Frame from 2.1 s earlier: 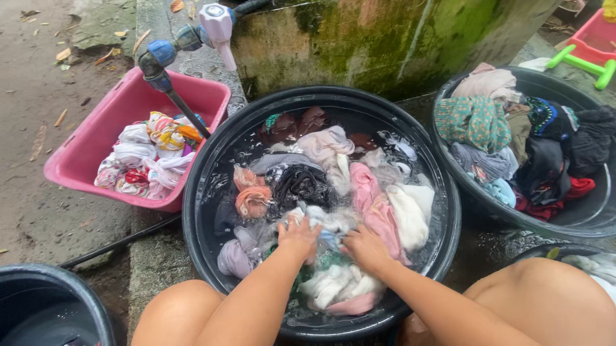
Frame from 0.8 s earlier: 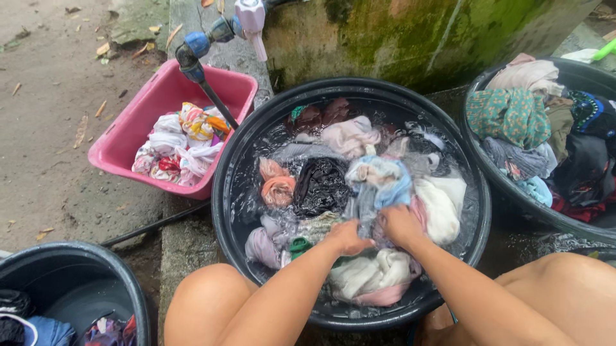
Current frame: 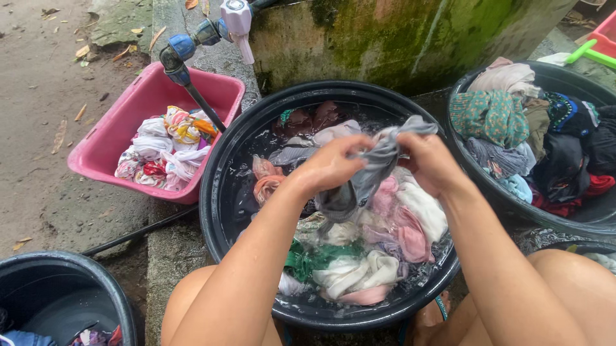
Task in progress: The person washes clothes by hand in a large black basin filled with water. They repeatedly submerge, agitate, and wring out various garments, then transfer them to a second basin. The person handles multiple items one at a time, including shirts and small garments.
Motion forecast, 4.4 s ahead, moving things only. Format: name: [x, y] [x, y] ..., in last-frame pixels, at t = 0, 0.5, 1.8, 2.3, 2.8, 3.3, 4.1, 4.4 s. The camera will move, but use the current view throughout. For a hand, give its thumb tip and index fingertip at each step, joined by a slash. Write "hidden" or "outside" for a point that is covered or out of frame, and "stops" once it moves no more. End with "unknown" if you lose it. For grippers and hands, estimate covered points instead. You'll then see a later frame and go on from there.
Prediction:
gray and light blue garment: [373, 163] [358, 184] [347, 267] [514, 158] [553, 212] stops
dusty pink garment: [409, 235] [409, 235] [409, 235] [409, 235] [409, 235] [401, 224] [434, 177] [410, 188]
bright pink garment: [384, 197] [384, 197] [384, 197] [384, 197] [384, 197] [407, 181] [384, 191] [374, 196]
left hand: [363, 166]/[373, 151] [353, 215]/[354, 169] [375, 203]/[382, 226] [371, 150]/[381, 168] [355, 161]/[361, 171] [352, 166]/[356, 175] [346, 200]/[352, 195] [343, 247]/[343, 231]
right hand: [400, 137]/[389, 138] [375, 185]/[365, 174] [343, 271]/[352, 265] [566, 136]/[556, 144] [423, 204]/[414, 197] [371, 197]/[372, 189] [423, 130]/[422, 123] [391, 234]/[382, 228]

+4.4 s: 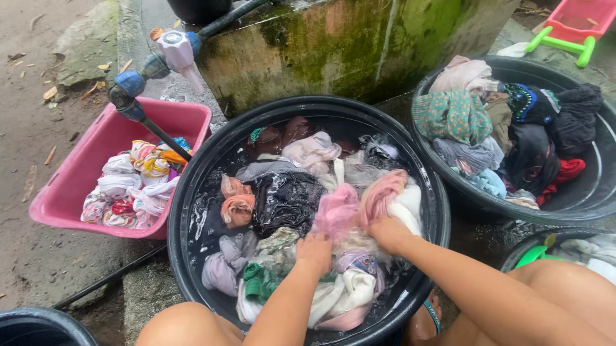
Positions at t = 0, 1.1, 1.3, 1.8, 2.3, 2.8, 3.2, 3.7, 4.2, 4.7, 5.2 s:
dusty pink garment: [382, 195] [358, 220] [360, 232] [363, 172] [344, 220] [346, 179] [369, 184] [360, 194] [340, 161] [337, 161] [349, 180]
beige shirt: hidden [322, 258] [322, 258] [322, 258] [322, 258] [341, 210] [337, 209] [293, 230] [278, 196] stops
bright pink garment: [336, 211] [305, 240] [300, 245] [261, 261] stops
left hand: [331, 260]/[330, 244] [302, 216]/[289, 213] [310, 217]/[301, 204] [350, 193]/[341, 188] [326, 189]/[323, 173] [333, 213]/[334, 205] [337, 179]/[330, 179] [302, 185]/[288, 165] [344, 220]/[341, 198] [360, 159]/[340, 149] [355, 158]/[341, 160]
right hand: [378, 240]/[368, 235] [356, 205]/[356, 200] [371, 248]/[366, 241] [367, 103]/[361, 92] [330, 253]/[331, 244] [367, 145]/[364, 153] [380, 147]/[374, 151] [366, 239]/[366, 239] [376, 124]/[369, 138] [345, 148]/[336, 157] [349, 151]/[337, 163]

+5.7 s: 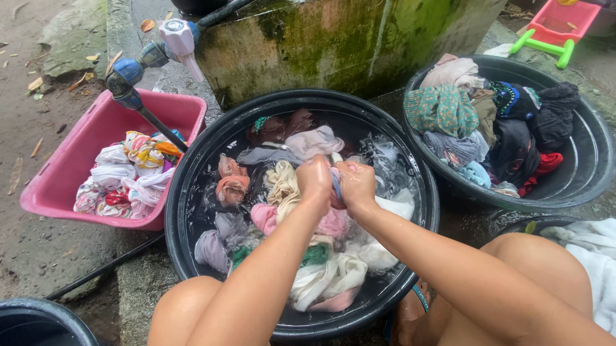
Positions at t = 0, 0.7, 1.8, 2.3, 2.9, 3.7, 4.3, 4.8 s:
dusty pink garment: [336, 187] [504, 182] [504, 182] [504, 182] [504, 182] [504, 182] hidden hidden
white garment: [383, 235] [383, 235] [318, 215] [340, 146] [316, 152] [369, 156] [506, 174] [506, 174]
beige shirt: [282, 185] [282, 185] [282, 185] [282, 185] [282, 185] [282, 185] [321, 210] [315, 188]
left hand: [323, 155]/[331, 166] [311, 157]/[315, 158] [307, 190]/[286, 185] [335, 201]/[332, 173] [293, 129]/[297, 129] [313, 172]/[322, 184] [341, 182]/[334, 189] [309, 148]/[314, 155]
right hand: [338, 164]/[336, 173] [431, 177]/[445, 169] [360, 234]/[348, 224] [391, 81]/[380, 81] [327, 125]/[316, 132] [391, 128]/[386, 133] [395, 147]/[391, 146] [303, 167]/[300, 165]

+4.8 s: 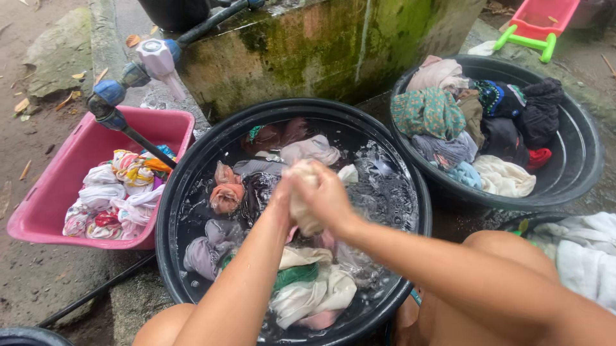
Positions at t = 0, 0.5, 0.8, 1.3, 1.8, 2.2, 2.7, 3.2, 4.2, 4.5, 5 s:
beige shirt: [305, 202] [324, 203] [327, 223] [327, 164] [320, 156] [319, 193] [326, 271] [505, 135] [494, 171] stops
bright pink garment: [327, 238] [327, 238] [327, 238] [327, 238] [327, 238] [327, 238] [327, 238] [298, 230] [291, 224] [334, 211] [333, 228]
left hand: [301, 158]/[307, 165] [301, 204]/[285, 194] [316, 268]/[309, 245] [329, 211]/[326, 187] [297, 129]/[298, 113] [327, 171]/[341, 182] [366, 258]/[366, 267] [316, 207]/[314, 204] [330, 185]/[343, 193] [316, 192]/[306, 201] [323, 221]/[311, 190]
right hand: [295, 179]/[293, 177] [380, 168]/[386, 173] [379, 240]/[372, 235] [373, 108]/[361, 113] [333, 142]/[316, 148] [304, 189]/[309, 193] [319, 306]/[329, 298] [511, 123]/[495, 122] [274, 237]/[285, 237] [366, 178]/[374, 184] [338, 212]/[347, 212]

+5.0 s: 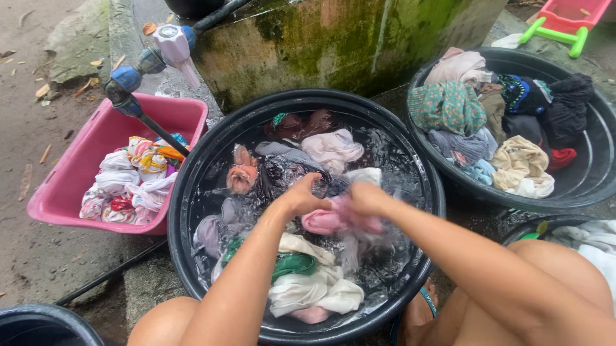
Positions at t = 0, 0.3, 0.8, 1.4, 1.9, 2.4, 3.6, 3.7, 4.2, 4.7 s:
bright pink garment: [339, 217] [337, 143] [331, 157] [319, 272] [358, 179] [521, 167] stops
cream garment: [306, 247] [306, 247] [306, 247] [306, 247] [306, 247] [310, 235] [348, 210] [340, 209] [339, 183] [347, 162]
left hand: [330, 210]/[318, 179] [327, 179]/[323, 170] [323, 121]/[329, 118] [364, 230]/[363, 241] [318, 178]/[334, 203] [329, 210]/[331, 199] [340, 187]/[357, 207] [331, 202]/[324, 217] [347, 224]/[334, 173] [355, 152]/[353, 113]
right hand: [344, 202]/[354, 203] [378, 103]/[367, 96] [352, 129]/[337, 137] [308, 288]/[320, 280] [380, 144]/[373, 147] [436, 140]/[426, 147] [371, 171]/[378, 182] [368, 193]/[373, 191] [361, 150]/[355, 155] [343, 137]/[327, 145]

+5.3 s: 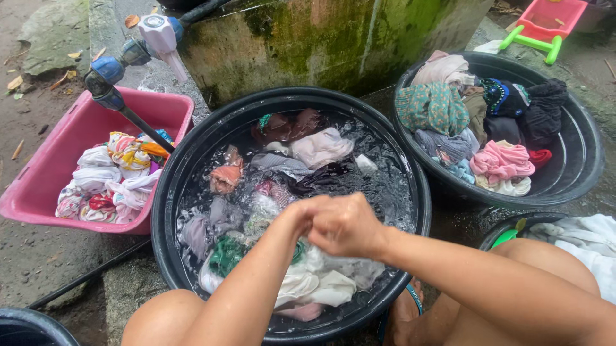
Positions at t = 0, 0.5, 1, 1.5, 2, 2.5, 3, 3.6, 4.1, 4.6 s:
cream garment: [322, 226] [450, 122] [496, 161] stops
black garment: [332, 180] [332, 180] [335, 197] [308, 197] [320, 220] [332, 157] [342, 148] [340, 205] [446, 136] [527, 180]
left hand: [342, 211]/[343, 217] [323, 157]/[324, 162] [313, 176]/[313, 184] [317, 163]/[334, 161] [311, 201]/[289, 187] [327, 188]/[308, 147] [330, 128]/[317, 120] [347, 184]/[356, 194] [324, 194]/[323, 198] [329, 251]/[320, 248]
right hand: [312, 233]/[322, 232] [481, 124]/[461, 115] [332, 224]/[336, 219] [270, 202]/[285, 205] [344, 208]/[351, 201] [366, 122]/[360, 133] [356, 111]/[352, 118] [324, 203]/[334, 205] [486, 114]/[475, 123] [363, 177]/[362, 172]

